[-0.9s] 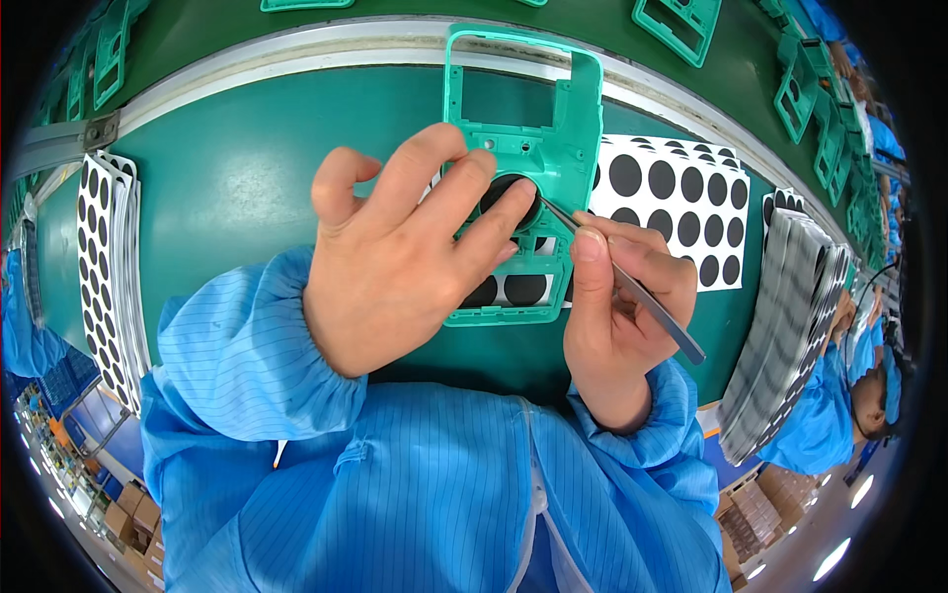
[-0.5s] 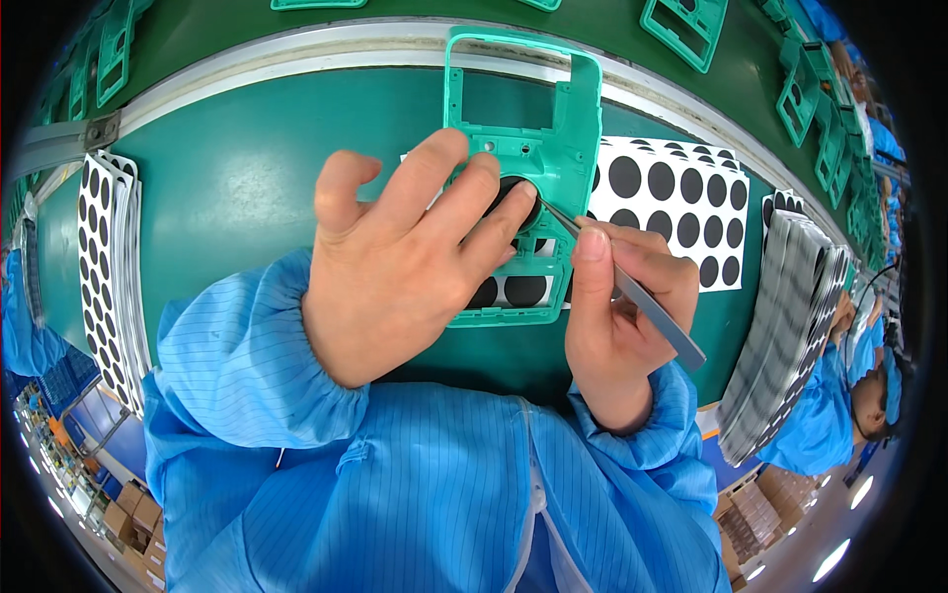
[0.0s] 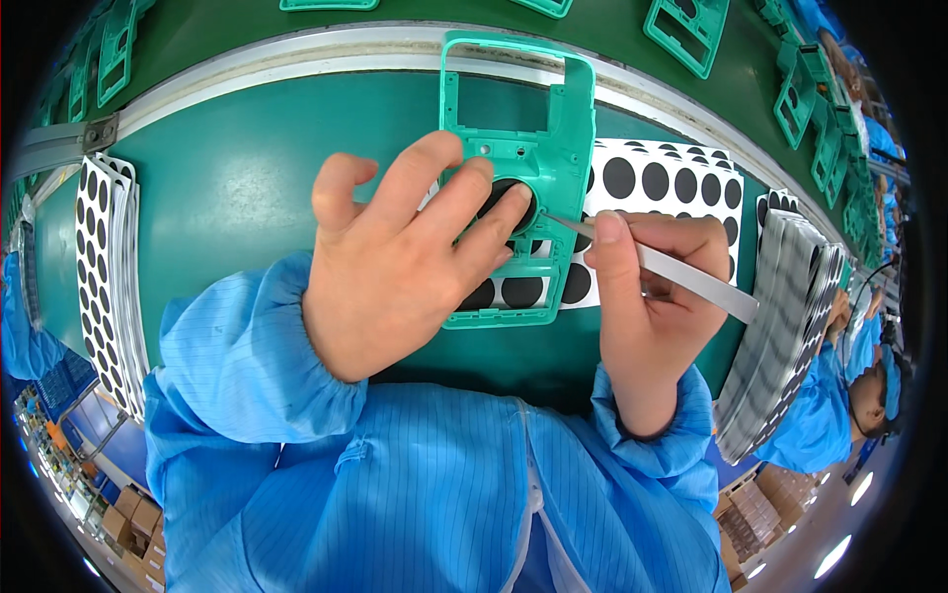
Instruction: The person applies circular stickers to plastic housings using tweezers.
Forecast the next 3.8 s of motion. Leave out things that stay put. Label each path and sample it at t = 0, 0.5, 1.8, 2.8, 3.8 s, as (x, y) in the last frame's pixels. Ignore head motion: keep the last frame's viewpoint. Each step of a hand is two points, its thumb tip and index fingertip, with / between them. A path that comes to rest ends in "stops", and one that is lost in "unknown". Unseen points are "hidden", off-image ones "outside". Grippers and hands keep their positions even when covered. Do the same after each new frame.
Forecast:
metal tweezers: (652, 262) (613, 174) (587, 144) (590, 137) (581, 157)
left hand: (464, 254)/(513, 200) (464, 281)/(485, 231) (457, 283)/(481, 239) (453, 282)/(505, 230) (443, 291)/(450, 251)
right hand: (588, 229)/(609, 235) (555, 204)/(581, 178) (529, 195)/(560, 181) (535, 185)/(571, 175) (530, 202)/(556, 193)

